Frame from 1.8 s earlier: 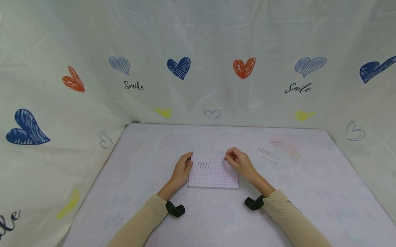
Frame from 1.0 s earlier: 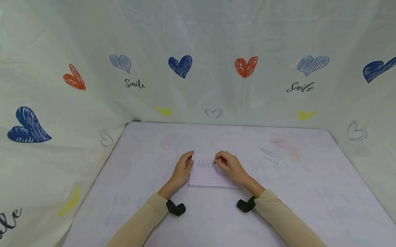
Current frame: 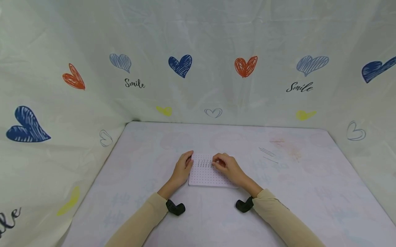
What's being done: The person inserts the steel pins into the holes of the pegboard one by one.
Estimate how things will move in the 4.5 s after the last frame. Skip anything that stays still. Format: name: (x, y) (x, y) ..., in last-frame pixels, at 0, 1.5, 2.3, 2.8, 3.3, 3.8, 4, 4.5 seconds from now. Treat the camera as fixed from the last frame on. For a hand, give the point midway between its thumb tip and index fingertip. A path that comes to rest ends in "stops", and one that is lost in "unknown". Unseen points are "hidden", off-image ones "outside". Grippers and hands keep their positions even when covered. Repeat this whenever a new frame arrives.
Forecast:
right hand: (211, 164) (244, 155) (259, 155) (268, 157) (270, 158) stops

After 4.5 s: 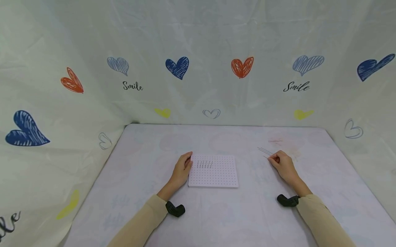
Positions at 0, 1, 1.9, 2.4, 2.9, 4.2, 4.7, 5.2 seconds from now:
thin steel pin: (269, 158) (269, 152) (252, 157) (238, 161) (223, 165) (214, 165) stops
right hand: (270, 160) (271, 154) (254, 155) (240, 159) (223, 164) (213, 167) (220, 165) (239, 158)

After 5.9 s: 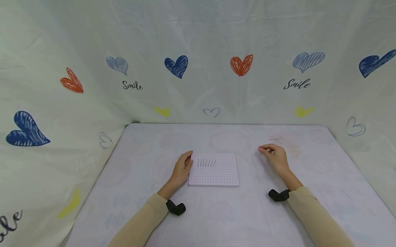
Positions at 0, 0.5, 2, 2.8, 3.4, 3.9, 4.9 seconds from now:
thin steel pin: hidden hidden (265, 151) (265, 151) (263, 150) (260, 149) (252, 154)
right hand: (259, 149) (265, 147) (265, 151) (267, 152) (265, 152) (261, 151) (252, 151)

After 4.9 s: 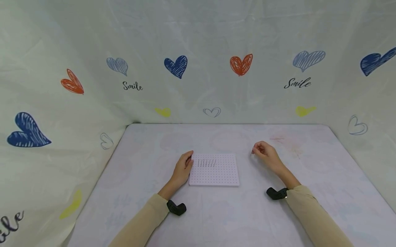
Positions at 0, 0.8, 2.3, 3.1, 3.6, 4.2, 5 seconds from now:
thin steel pin: (252, 154) (232, 159) (217, 163) stops
right hand: (253, 150) (232, 157) (216, 164) (224, 162) (242, 152) (261, 148) (266, 147)

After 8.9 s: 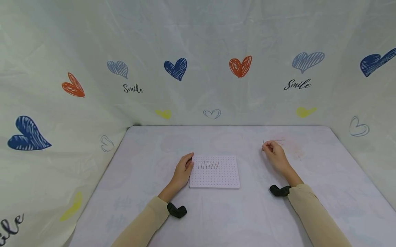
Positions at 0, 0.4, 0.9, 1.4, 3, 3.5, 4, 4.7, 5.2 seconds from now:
thin steel pin: (263, 147) (259, 150) (258, 151) (256, 152) (239, 157) (230, 161) (222, 165) stops
right hand: (263, 147) (261, 147) (259, 148) (257, 149) (239, 155) (230, 160) (222, 164) stops

